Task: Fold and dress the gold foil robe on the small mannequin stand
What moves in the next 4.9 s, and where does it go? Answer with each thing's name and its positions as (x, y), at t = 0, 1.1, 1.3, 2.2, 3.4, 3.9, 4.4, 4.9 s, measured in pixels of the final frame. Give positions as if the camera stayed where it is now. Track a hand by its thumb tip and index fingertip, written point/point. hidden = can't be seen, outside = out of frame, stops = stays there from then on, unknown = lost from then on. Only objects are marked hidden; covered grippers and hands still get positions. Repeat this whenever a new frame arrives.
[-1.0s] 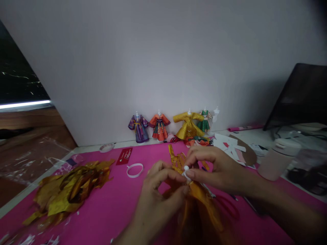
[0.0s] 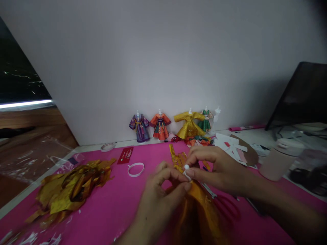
small white mannequin in gold foil robe: (196, 207) (193, 205) (194, 206) (192, 205) (193, 203) (187, 201) (188, 202) (188, 199)
left hand: (188, 182)/(186, 187) (187, 178)/(182, 162) (191, 179)/(185, 164) (189, 174)/(188, 172) (183, 188)/(189, 165) (181, 178)/(186, 182) (184, 175)/(188, 178) (187, 173)/(189, 166)
right hand: (187, 171)/(189, 176) (186, 170)/(191, 176) (186, 169)/(189, 175) (196, 175)/(195, 175) (207, 178)/(205, 181) (199, 184)/(197, 188) (197, 183)/(199, 192) (199, 184)/(197, 186)

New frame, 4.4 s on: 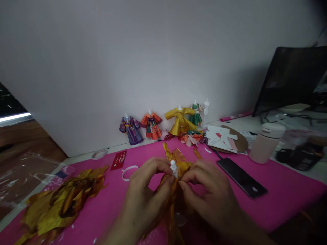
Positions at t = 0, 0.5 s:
left hand: (170, 176)/(173, 178) (173, 172)/(175, 166)

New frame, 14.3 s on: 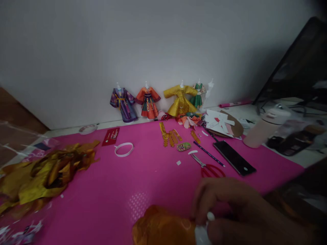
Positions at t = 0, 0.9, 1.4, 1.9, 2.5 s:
small white mannequin in gold foil robe: (176, 229) (172, 184) (177, 182) (188, 175) (192, 174)
right hand: (201, 237)/(200, 233) (164, 140)/(161, 143) (167, 142)/(159, 141) (189, 143)/(185, 131) (212, 153)/(210, 160)

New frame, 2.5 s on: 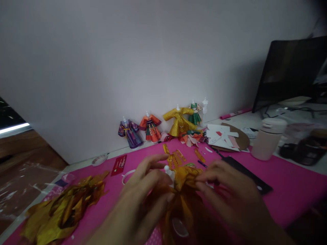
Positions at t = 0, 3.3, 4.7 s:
small white mannequin in gold foil robe: (182, 204) (181, 197) (161, 198)
left hand: (167, 190)/(172, 192) (177, 180)/(170, 180) (155, 166)/(151, 168)

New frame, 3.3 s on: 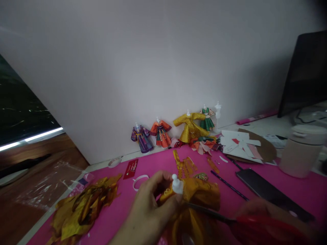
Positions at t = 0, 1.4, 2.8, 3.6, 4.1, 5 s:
small white mannequin in gold foil robe: (190, 212) (169, 209) (163, 230) (166, 226) (168, 229) (169, 229)
red-handled scissors: hidden (231, 206) (215, 200) stops
left hand: (186, 193)/(178, 191) (164, 174)/(160, 175) (166, 212)/(167, 217) (165, 209)/(167, 213) (165, 213)/(166, 214) (167, 216)/(166, 214)

